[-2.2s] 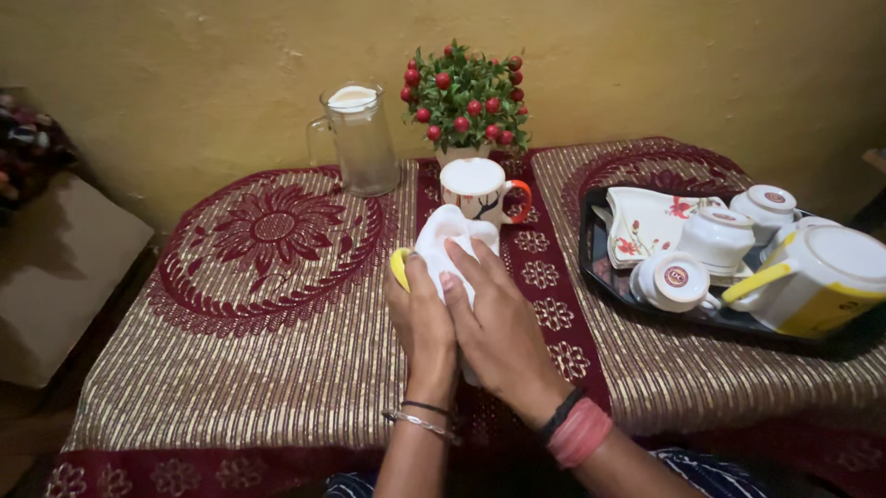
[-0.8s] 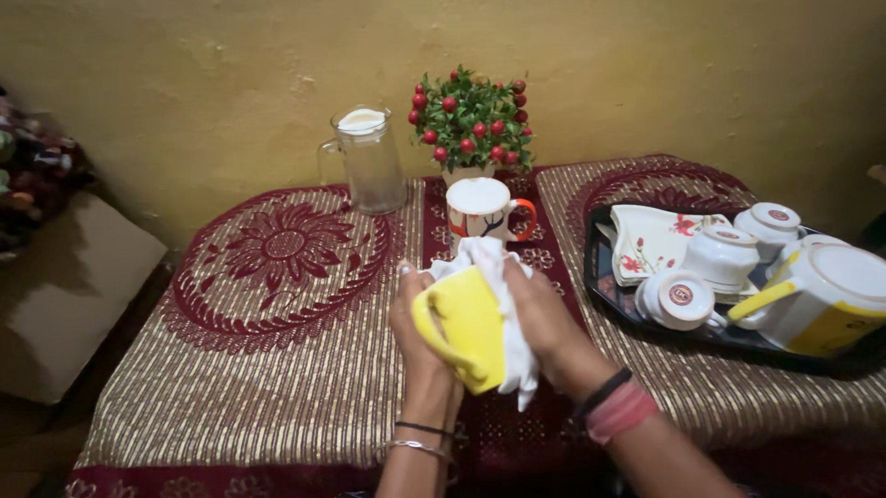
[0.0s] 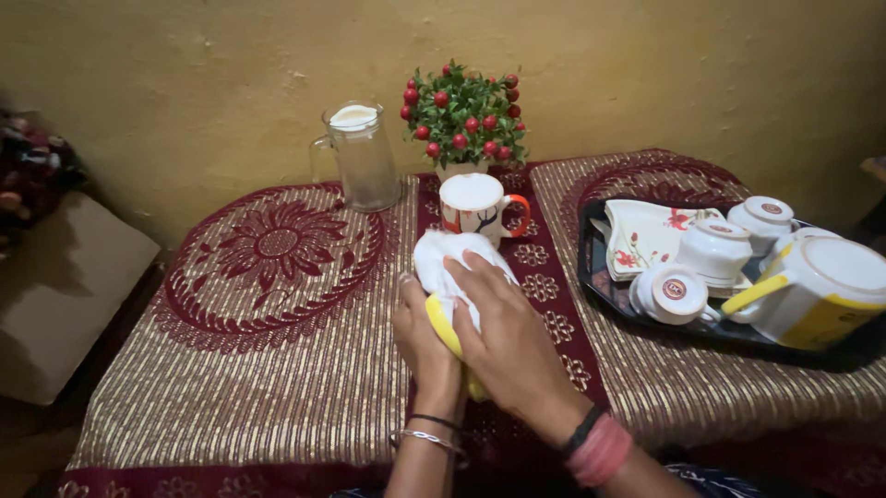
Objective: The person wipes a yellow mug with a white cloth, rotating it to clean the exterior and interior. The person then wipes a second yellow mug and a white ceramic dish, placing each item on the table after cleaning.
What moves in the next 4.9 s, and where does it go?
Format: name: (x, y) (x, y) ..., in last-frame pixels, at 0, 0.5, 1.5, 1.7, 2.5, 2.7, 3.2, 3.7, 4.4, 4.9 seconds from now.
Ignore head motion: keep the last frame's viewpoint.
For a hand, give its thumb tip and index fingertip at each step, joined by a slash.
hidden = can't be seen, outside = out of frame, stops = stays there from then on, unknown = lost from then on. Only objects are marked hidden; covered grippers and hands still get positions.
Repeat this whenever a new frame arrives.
yellow smiley mug: (446, 326) (485, 323) (464, 312) (465, 314) (473, 322) (475, 324) (462, 319) (450, 314) (470, 300) (474, 308)
white cloth: (454, 263) (525, 284) (508, 318) (456, 277) (455, 267) (503, 314) (463, 260) (473, 287) (531, 323) (462, 251)
left hand: (408, 279)/(450, 298) (401, 256)/(442, 265) (383, 261)/(428, 287) (385, 268)/(439, 288) (375, 267)/(432, 273) (415, 265)/(449, 287) (381, 262)/(436, 273) (385, 260)/(429, 282) (391, 238)/(434, 280) (398, 261)/(446, 289)
right hand: (459, 299)/(457, 268) (524, 239)/(488, 248) (480, 255)/(459, 260) (433, 335)/(429, 279) (427, 327)/(427, 269) (497, 249)/(476, 257) (434, 325)/(426, 275) (476, 273)/(473, 248) (503, 252)/(466, 265) (448, 311)/(446, 265)

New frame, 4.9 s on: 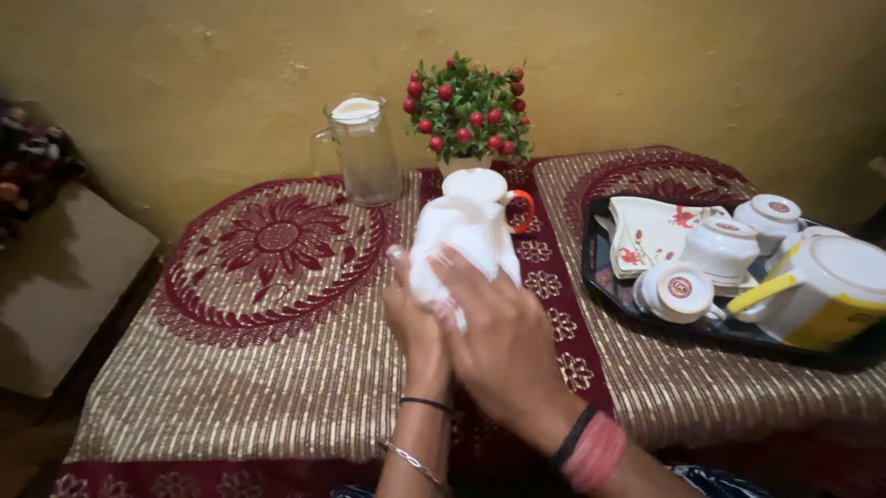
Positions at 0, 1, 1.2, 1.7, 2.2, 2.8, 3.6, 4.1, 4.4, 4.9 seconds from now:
yellow smiley mug: (473, 305) (480, 322) (444, 304) (471, 317) (442, 293) (489, 325) (460, 310) (375, 290) (402, 295) (386, 291)
white cloth: (462, 246) (516, 315) (469, 265) (501, 306) (474, 292) (523, 295) (529, 262) (420, 274) (450, 277) (442, 278)
left hand: (397, 257)/(445, 285) (416, 253)/(453, 307) (385, 253)/(432, 296) (415, 252)/(457, 287) (378, 246)/(417, 293) (442, 247)/(455, 314) (381, 259)/(421, 277) (353, 275)/(411, 245) (354, 273)/(407, 262) (350, 280)/(405, 263)
right hand: (447, 307)/(446, 260) (504, 246)/(468, 268) (468, 278)/(470, 252) (496, 245)/(465, 257) (481, 262)/(471, 258) (514, 245)/(510, 249) (558, 218)/(544, 209) (446, 344)/(414, 323) (481, 334)/(461, 314) (465, 348)/(434, 318)

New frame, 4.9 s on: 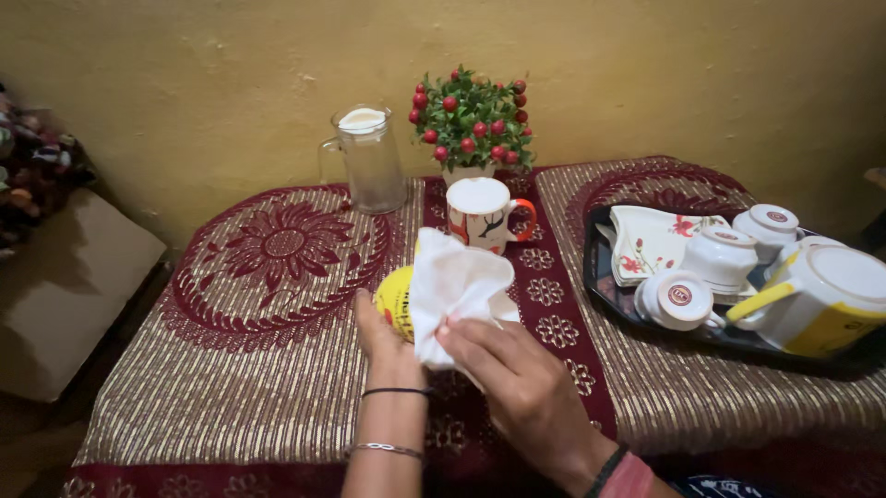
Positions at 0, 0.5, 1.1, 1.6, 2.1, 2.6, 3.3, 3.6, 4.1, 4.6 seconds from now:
yellow smiley mug: (397, 302) (468, 315) (496, 330) (463, 321) (469, 292) (466, 299) (468, 305) (475, 268) (470, 276) (462, 295)
white cloth: (457, 290) (506, 260) (571, 334) (536, 322) (527, 334) (533, 286) (463, 374) (486, 317) (486, 323) (473, 356)
left hand: (363, 290)/(416, 274) (393, 269)/(431, 291) (438, 257)/(452, 303) (403, 261)/(461, 267) (378, 279)/(427, 261) (405, 275)/(460, 272) (420, 253)/(453, 260) (422, 245)/(450, 242) (415, 242)/(453, 247) (402, 257)/(447, 265)
right hand: (478, 360)/(449, 330) (520, 290)/(512, 239) (559, 235)/(516, 260) (520, 260)/(486, 279) (521, 263)/(497, 268) (554, 268)/(565, 257) (467, 362)/(441, 308) (462, 333)/(457, 280) (475, 331)/(470, 291) (476, 353)/(466, 309)

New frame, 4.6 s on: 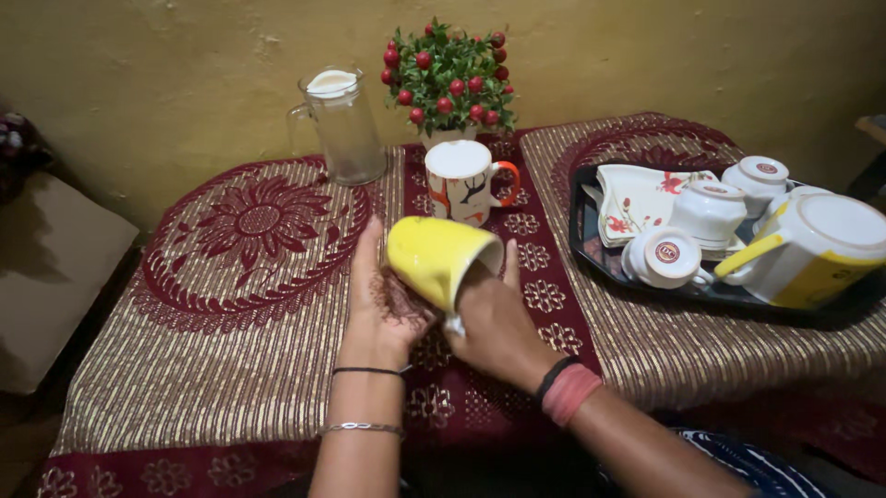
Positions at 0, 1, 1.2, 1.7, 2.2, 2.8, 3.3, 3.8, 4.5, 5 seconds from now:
yellow smiley mug: (440, 261) (447, 274) (450, 261) (459, 271) (462, 277) (461, 254) (452, 270) (444, 262) (454, 278) (332, 245)
white cloth: (454, 324) (449, 347) (457, 323) (486, 320) (473, 336) (473, 307) (469, 301) (466, 296) (452, 272) (439, 251)
left hand: (374, 224)/(423, 232) (404, 221)/(425, 228) (393, 217)/(424, 225) (418, 230)/(439, 239) (420, 234)/(441, 238) (402, 214)/(441, 206) (406, 225)/(445, 230) (398, 219)/(429, 214) (417, 228)/(438, 230) (300, 218)/(347, 199)
right hand: (457, 321)/(446, 277) (440, 332)/(420, 282) (436, 320)/(430, 286) (450, 311)/(444, 288) (449, 309)/(445, 292) (436, 307)/(446, 267) (470, 299)/(451, 281) (449, 277)/(444, 274) (446, 304)/(426, 282) (496, 222)/(465, 208)

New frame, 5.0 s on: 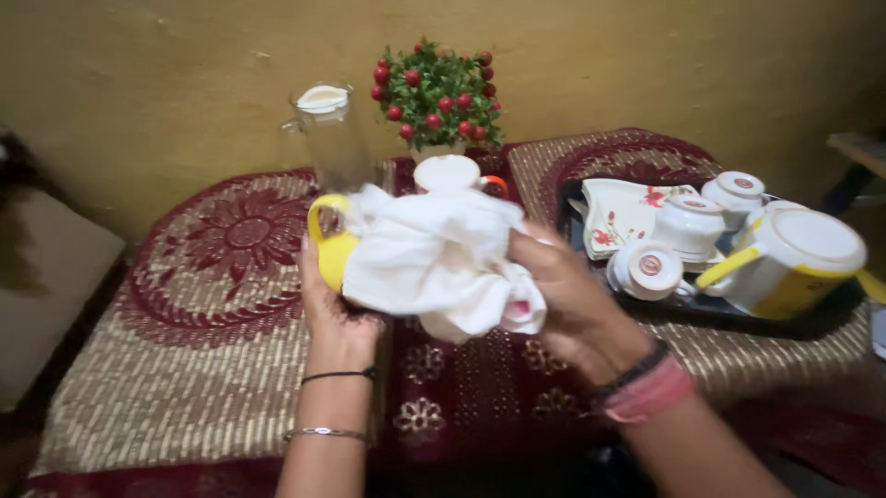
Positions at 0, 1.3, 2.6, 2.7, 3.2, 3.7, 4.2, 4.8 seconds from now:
yellow smiley mug: (336, 257) (354, 267) (394, 265) (382, 274) (429, 283) (397, 268) (457, 292) (473, 265)
white cloth: (440, 263) (432, 279) (456, 304) (464, 278) (423, 346) (465, 266) (458, 361) (524, 281)
left hand: (305, 232)/(350, 212) (331, 243)/(365, 227) (368, 229)/(376, 231) (342, 235)/(371, 230) (387, 243)/(418, 242) (354, 227)/(388, 224) (433, 245)/(448, 245) (447, 238)/(429, 232)
right hand: (496, 234)/(465, 220) (497, 245)/(490, 236) (479, 264)/(439, 262) (506, 260)/(469, 252) (451, 329)/(423, 305) (470, 279)/(446, 262) (459, 316)/(445, 290) (511, 212)/(479, 208)

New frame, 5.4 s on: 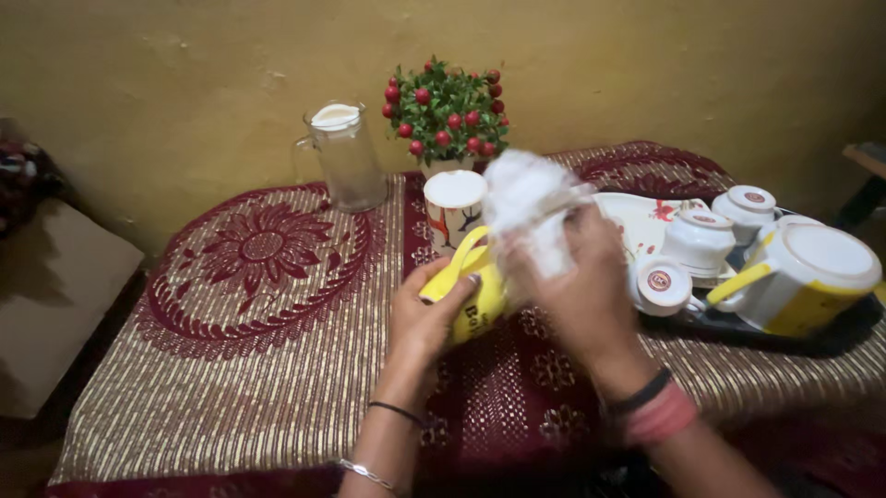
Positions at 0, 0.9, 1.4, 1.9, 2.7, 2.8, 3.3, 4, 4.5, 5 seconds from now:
yellow smiley mug: (468, 299) (498, 312) (473, 280) (423, 275) (305, 288) (285, 275) (188, 255) (201, 235) (203, 244) (199, 242)
white cloth: (532, 208) (501, 205) (492, 217) (456, 316) (456, 316) (456, 316) (456, 316) hidden hidden hidden
left hand: (468, 288)/(450, 270) (502, 303)/(480, 272) (433, 254)/(453, 242) (369, 261)/(390, 259) (276, 287)/(299, 285) (277, 289)/(279, 274) (208, 256)/(181, 242) (159, 246)/(152, 223) (146, 263)/(155, 251) (142, 265)/(142, 248)
right hand: (508, 246)/(538, 208) (530, 230)/(522, 214) (512, 248)/(521, 218) (474, 333)/(472, 226) (315, 325)/(297, 231) (281, 316)/(287, 225) (202, 293)/(218, 220) (189, 248)/(193, 204) (194, 272)/(211, 217) (195, 272)/(205, 213)

